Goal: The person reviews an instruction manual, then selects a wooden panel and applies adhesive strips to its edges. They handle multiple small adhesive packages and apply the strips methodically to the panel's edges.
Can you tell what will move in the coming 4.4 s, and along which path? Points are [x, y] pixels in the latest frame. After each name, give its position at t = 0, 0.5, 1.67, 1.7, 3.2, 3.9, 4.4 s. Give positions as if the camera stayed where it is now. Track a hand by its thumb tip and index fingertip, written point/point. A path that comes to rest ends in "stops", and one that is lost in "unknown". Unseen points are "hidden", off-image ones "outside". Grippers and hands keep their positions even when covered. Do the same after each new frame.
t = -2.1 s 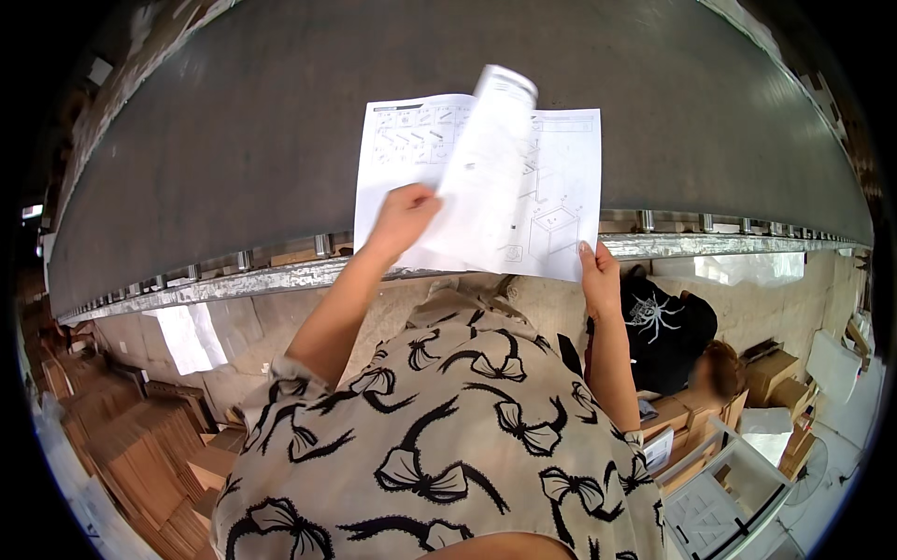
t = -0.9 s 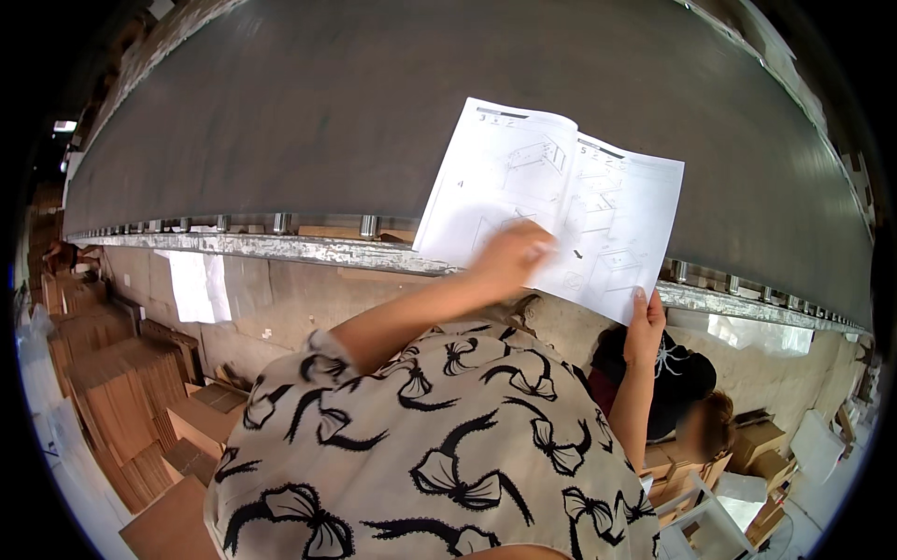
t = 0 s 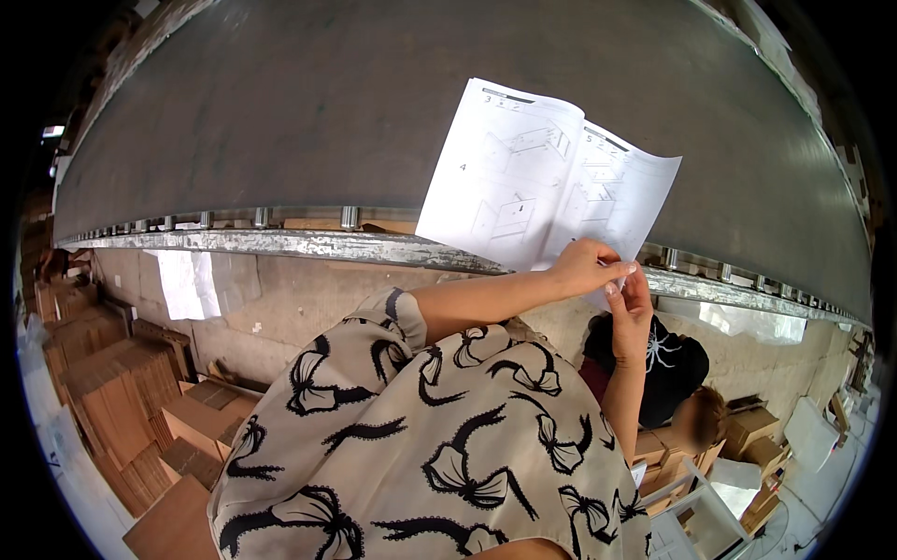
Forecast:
white instruction manual booklet: [558, 196] [569, 204] [575, 199] [575, 199] [594, 201] [586, 224] [587, 225]
left hand: [629, 271]/[615, 268] [564, 290]/[555, 290] [640, 297]/[619, 272] [640, 297]/[618, 272] [601, 252]/[596, 255] [462, 212]/[461, 218] [457, 214]/[457, 216]
right hand: [609, 287]/[629, 260] [629, 297]/[638, 278] [627, 295]/[638, 275] [626, 295]/[638, 275] [635, 297]/[632, 287] [647, 310]/[641, 302] [640, 299]/[665, 290]

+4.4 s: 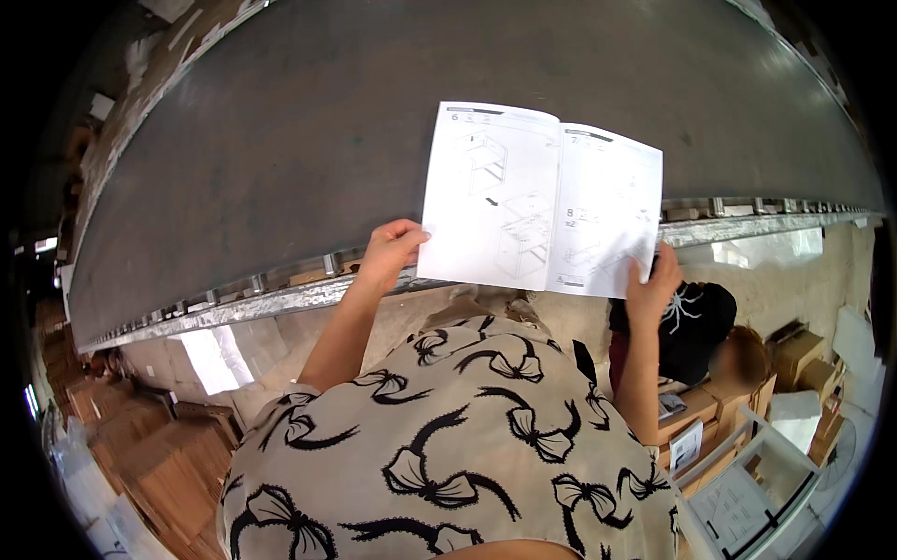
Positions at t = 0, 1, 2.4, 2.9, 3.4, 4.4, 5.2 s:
white instruction manual booklet: [552, 204] [555, 207] [545, 205] [552, 214] [596, 296] [616, 537] outside
left hand: [424, 234]/[426, 236] [421, 241]/[422, 239] [423, 240]/[417, 240] [433, 228]/[427, 225] [486, 258]/[495, 250] [663, 461]/[671, 450] outside
right hand: [633, 260]/[655, 244] [566, 251]/[577, 238] [634, 267]/[630, 264] [620, 289]/[616, 278] [597, 416]/[599, 398] outside/[554, 557] outside

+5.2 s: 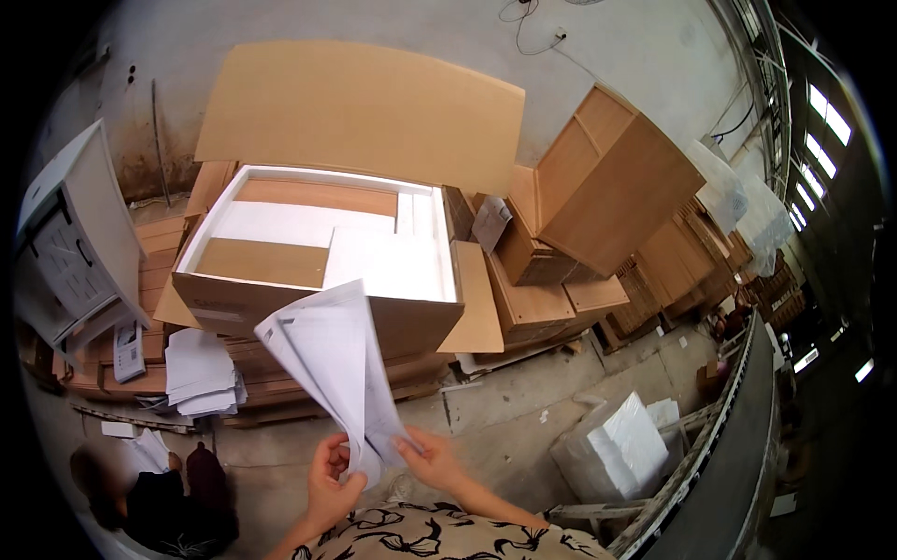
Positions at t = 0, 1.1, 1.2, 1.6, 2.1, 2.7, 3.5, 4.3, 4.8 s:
white instruction manual booklet: [341, 375] [442, 317] [433, 318] [422, 325] [415, 321] [409, 331] stops
left hand: [362, 474]/[348, 437] [347, 376]/[345, 345] [334, 373]/[332, 343] [320, 371]/[326, 351] [315, 349]/[318, 344] [302, 357]/[304, 352] unknown
right hand: [397, 442]/[391, 426] [517, 370]/[512, 360] [509, 373]/[506, 363] [498, 382]/[499, 373] [515, 378]/[520, 365] [511, 380]/[514, 365] stops

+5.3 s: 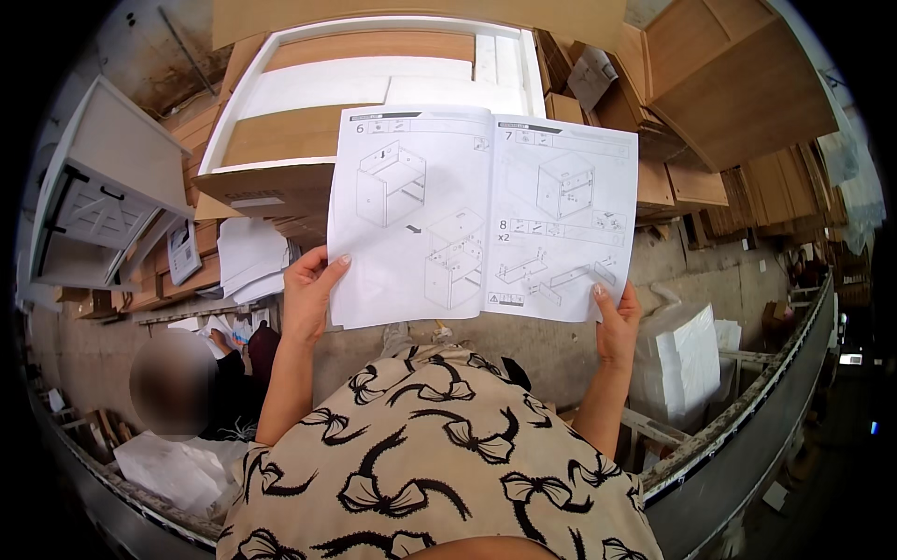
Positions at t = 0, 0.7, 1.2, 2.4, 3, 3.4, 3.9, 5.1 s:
white instruction manual booklet: [486, 216] [485, 212] [488, 218] [540, 211] [682, 297] [720, 292] [763, 243] [758, 209]
right hand: [599, 288]/[605, 268] [597, 283]/[597, 271] [588, 285]/[593, 267] [588, 286]/[586, 271] [662, 352]/[662, 341] [696, 325]/[693, 318] [738, 272]/[732, 271] [743, 234]/[737, 230]

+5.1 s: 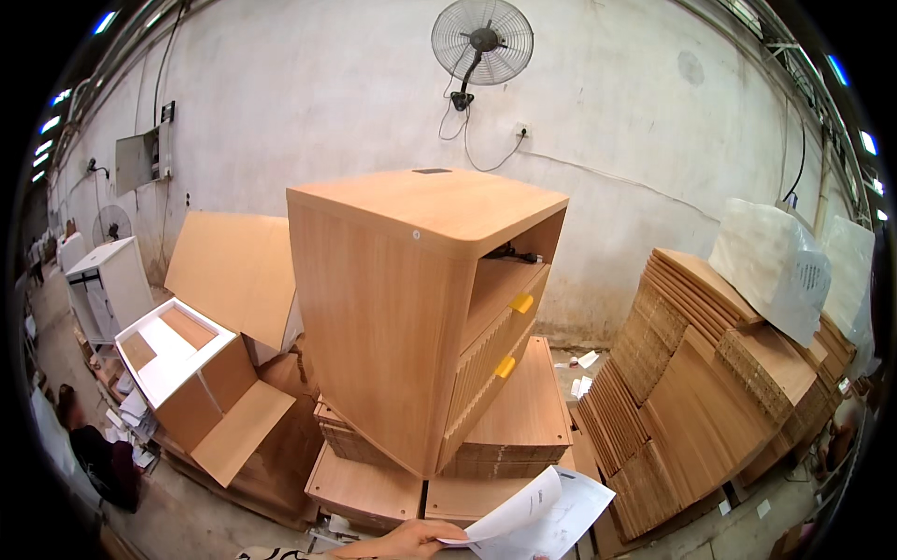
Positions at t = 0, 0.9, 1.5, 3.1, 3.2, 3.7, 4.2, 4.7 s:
white instruction manual booklet: [535, 518] [391, 492] [189, 442] [113, 425] [113, 424] [112, 415] [126, 396] [149, 410]
left hand: [438, 543]/[467, 536] [292, 490]/[296, 482] [141, 448]/[145, 443] [109, 437]/[113, 438] [108, 435]/[110, 434] [101, 419]/[103, 416] [121, 403]/[121, 403] [145, 422]/[147, 425]
right hand: [536, 557]/[536, 551] outside/[478, 550] [252, 489]/[258, 479] [119, 427]/[121, 428] [120, 425]/[122, 427] [123, 417]/[127, 419] [145, 431]/[149, 435] [165, 467]/[171, 470]

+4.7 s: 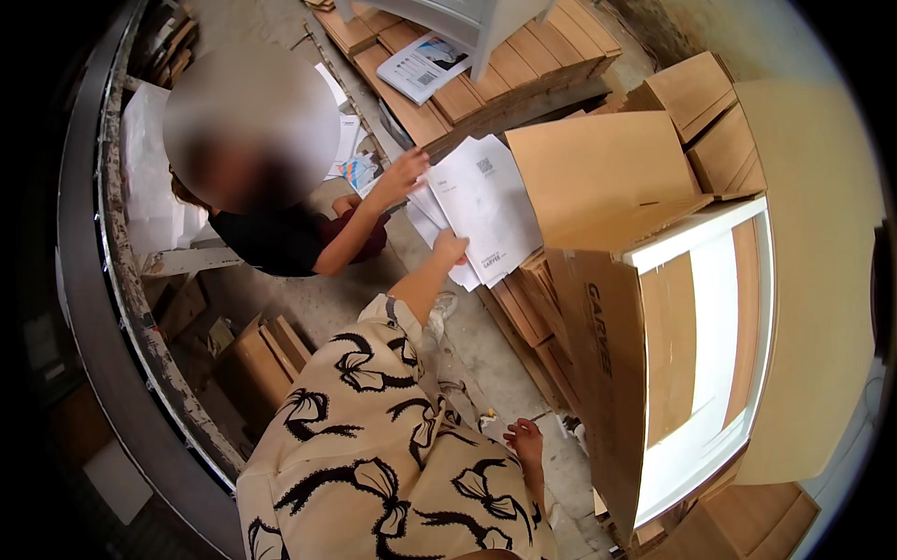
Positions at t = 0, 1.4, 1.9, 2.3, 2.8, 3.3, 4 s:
left hand: [466, 241]/[462, 236] [519, 438]/[514, 433] [585, 520]/[585, 513] [607, 548]/[609, 542] outside outside outside
right hand: [514, 424]/[515, 419] [481, 533]/[479, 533] [462, 531]/[457, 528] [515, 549]/[512, 547] outside outside outside

